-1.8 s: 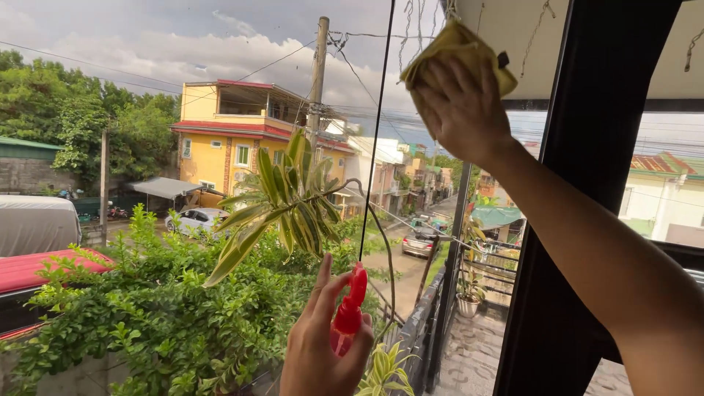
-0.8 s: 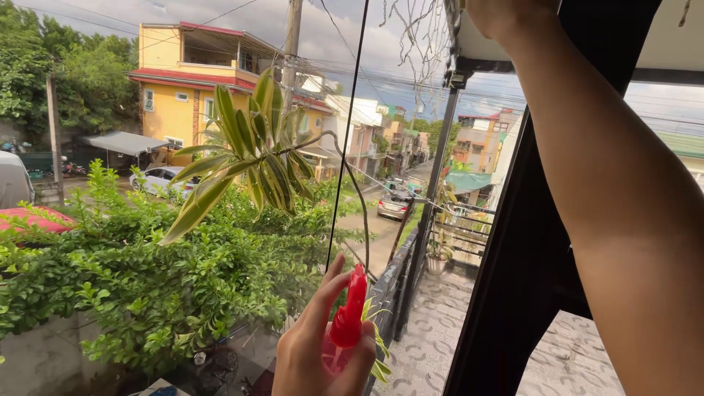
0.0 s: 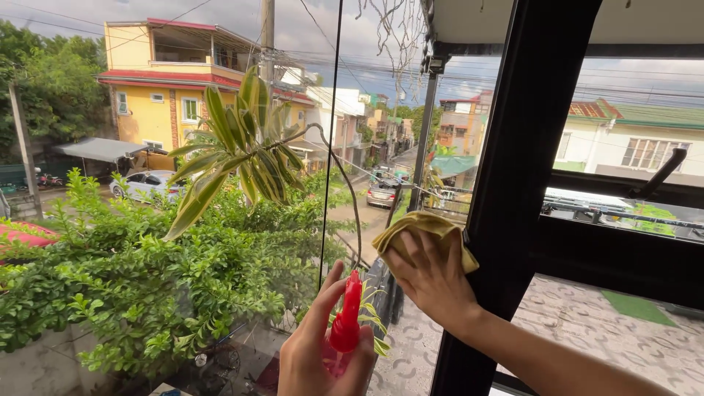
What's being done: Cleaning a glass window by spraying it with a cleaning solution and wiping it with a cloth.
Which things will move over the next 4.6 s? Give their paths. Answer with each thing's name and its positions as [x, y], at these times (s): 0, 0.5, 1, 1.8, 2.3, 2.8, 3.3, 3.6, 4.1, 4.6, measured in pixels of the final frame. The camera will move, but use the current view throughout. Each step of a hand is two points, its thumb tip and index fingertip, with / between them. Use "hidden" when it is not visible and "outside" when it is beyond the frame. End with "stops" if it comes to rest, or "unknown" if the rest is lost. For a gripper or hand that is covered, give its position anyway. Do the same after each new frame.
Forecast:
pink spray bottle with red trigger: [340, 352] [349, 358] [346, 372] outside outside outside outside outside outside outside
yellow cloth: [424, 242] [441, 161] [463, 56] [406, 326] [403, 327] [400, 329] [401, 356] [404, 204] [360, 241] [337, 363]
left hand: [364, 331]/[343, 274] [371, 335]/[353, 285] [368, 350]/[351, 296] [361, 387]/[342, 337] outside/[341, 349] outside/[341, 367] outside/[330, 383] outside/[328, 387] outside/[319, 388] outside

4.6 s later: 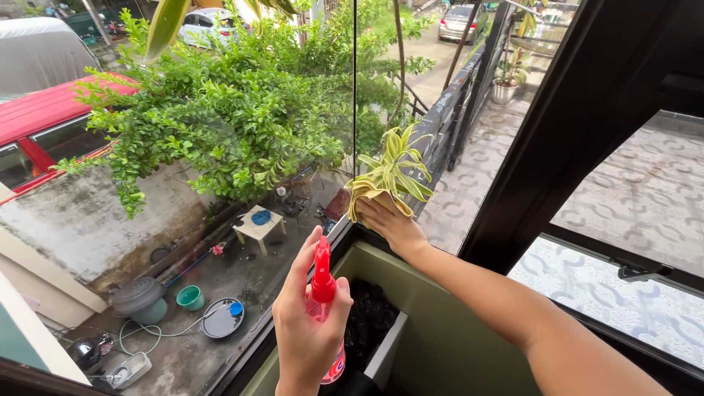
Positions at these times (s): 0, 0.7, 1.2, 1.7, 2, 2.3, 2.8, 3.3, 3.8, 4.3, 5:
pink spray bottle with red trigger: [321, 309] [326, 306] [327, 308] [332, 306] [330, 308] [330, 307] [329, 311] [325, 322] [364, 361] outside outside
yellow cloth: [374, 198] [445, 224] [384, 181] [439, 185] [419, 166] [385, 121] [412, 157] [434, 188] [437, 301] [530, 372] [539, 388]
left hand: [342, 281]/[321, 241] [346, 279]/[326, 237] [347, 285]/[326, 243] [353, 282]/[334, 239] [351, 284]/[331, 241] [348, 286]/[329, 246] [348, 290]/[329, 247] [347, 301]/[330, 255] [393, 357]/[388, 312] outside/[480, 388] outside
right hand: [381, 231]/[360, 211] [457, 258]/[432, 234] [388, 216]/[370, 198] [450, 218]/[422, 191] [421, 199]/[395, 175] [379, 143]/[367, 137] [427, 25]/outside [439, 221]/[412, 200] [469, 289]/[452, 271] outside/[542, 356] [558, 388]/[546, 370]

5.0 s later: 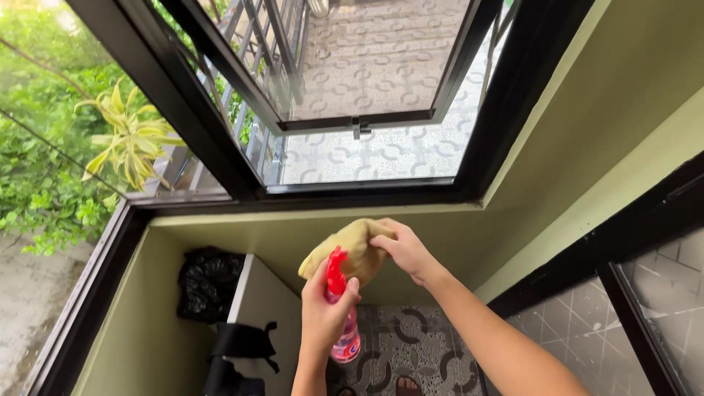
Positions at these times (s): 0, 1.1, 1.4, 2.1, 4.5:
pink spray bottle with red trigger: [340, 308] [292, 287] [284, 270] [284, 259] [336, 190]
yellow cloth: [352, 249] [314, 261] [303, 242] [300, 231] [358, 183]
short black-framed awning window: [357, 49] [360, 51] [356, 55] [357, 68] outside
left hand: [355, 280]/[347, 257] [310, 263]/[306, 235] [297, 247]/[294, 220] [295, 235]/[289, 212] [355, 194]/[342, 165]
right hand: [372, 240]/[366, 232] [383, 163]/[389, 155] [383, 173]/[387, 170] [377, 194]/[381, 192] outside

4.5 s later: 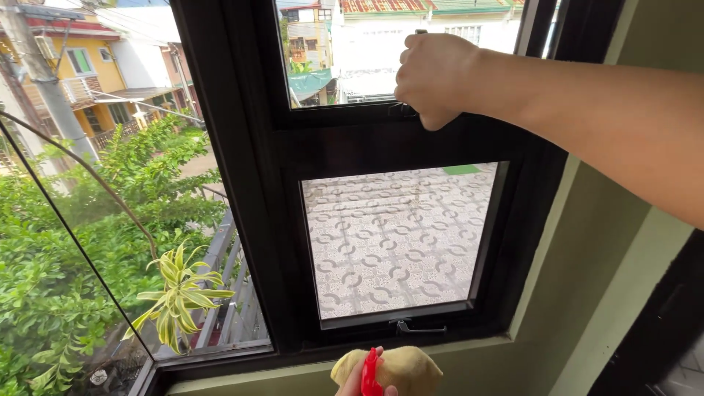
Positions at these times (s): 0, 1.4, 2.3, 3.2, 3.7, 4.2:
pink spray bottle with red trigger: [371, 379] [382, 292] [398, 36] [265, 121] [389, 167] [219, 60]
yellow cloth: [394, 370] [435, 282] [473, 319] hidden hidden hidden
tall black-framed awning window: [396, 44] outside stops
left hand: [392, 383]/[374, 349] [393, 273]/[405, 234] outside [302, 46]/[296, 46] [425, 114]/[407, 100] outside
right hand: [438, 100]/[454, 96] [455, 222]/[426, 231] [505, 285]/[491, 284] unknown

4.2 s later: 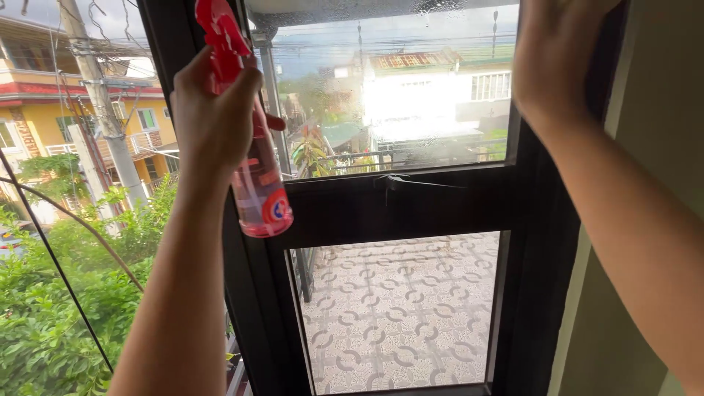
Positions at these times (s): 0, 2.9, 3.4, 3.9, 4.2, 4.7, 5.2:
pink spray bottle with red trigger: [249, 137] [218, 131] [209, 126] [208, 127] [215, 118] [211, 118] [200, 118]
yellow cloth: hidden outside outside [482, 15] [465, 42] [325, 74] [503, 67]
left hand: [257, 75]/[259, 65] [235, 76]/[230, 61] [226, 69]/[220, 50] [225, 72]/[217, 54] [231, 68]/[223, 49] [227, 63]/[219, 45] [216, 64]/[207, 42]

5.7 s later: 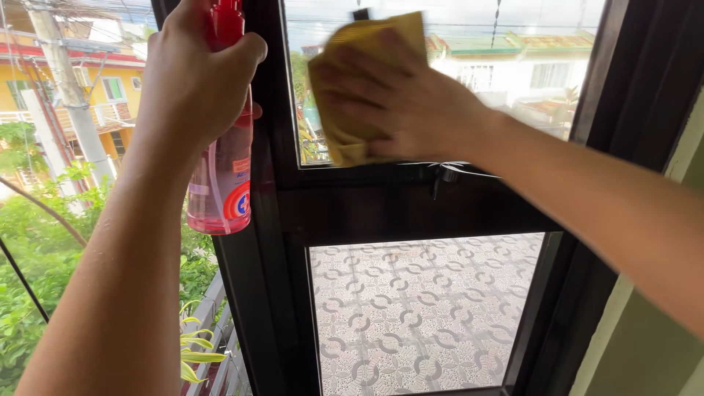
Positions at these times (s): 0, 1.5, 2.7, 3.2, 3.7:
pink spray bottle with red trigger: [223, 121] [173, 141] [209, 118] [214, 126] [213, 127]
yellow cloth: [366, 88] outside [421, 9] outside outside
left hand: [253, 44]/[231, 18] [207, 77]/[186, 54] [239, 57]/[217, 22] [245, 61]/outside [244, 59]/outside
right hand: [373, 153]/[337, 105] outside [388, 95]/[367, 29] [373, 53]/outside [315, 64]/outside

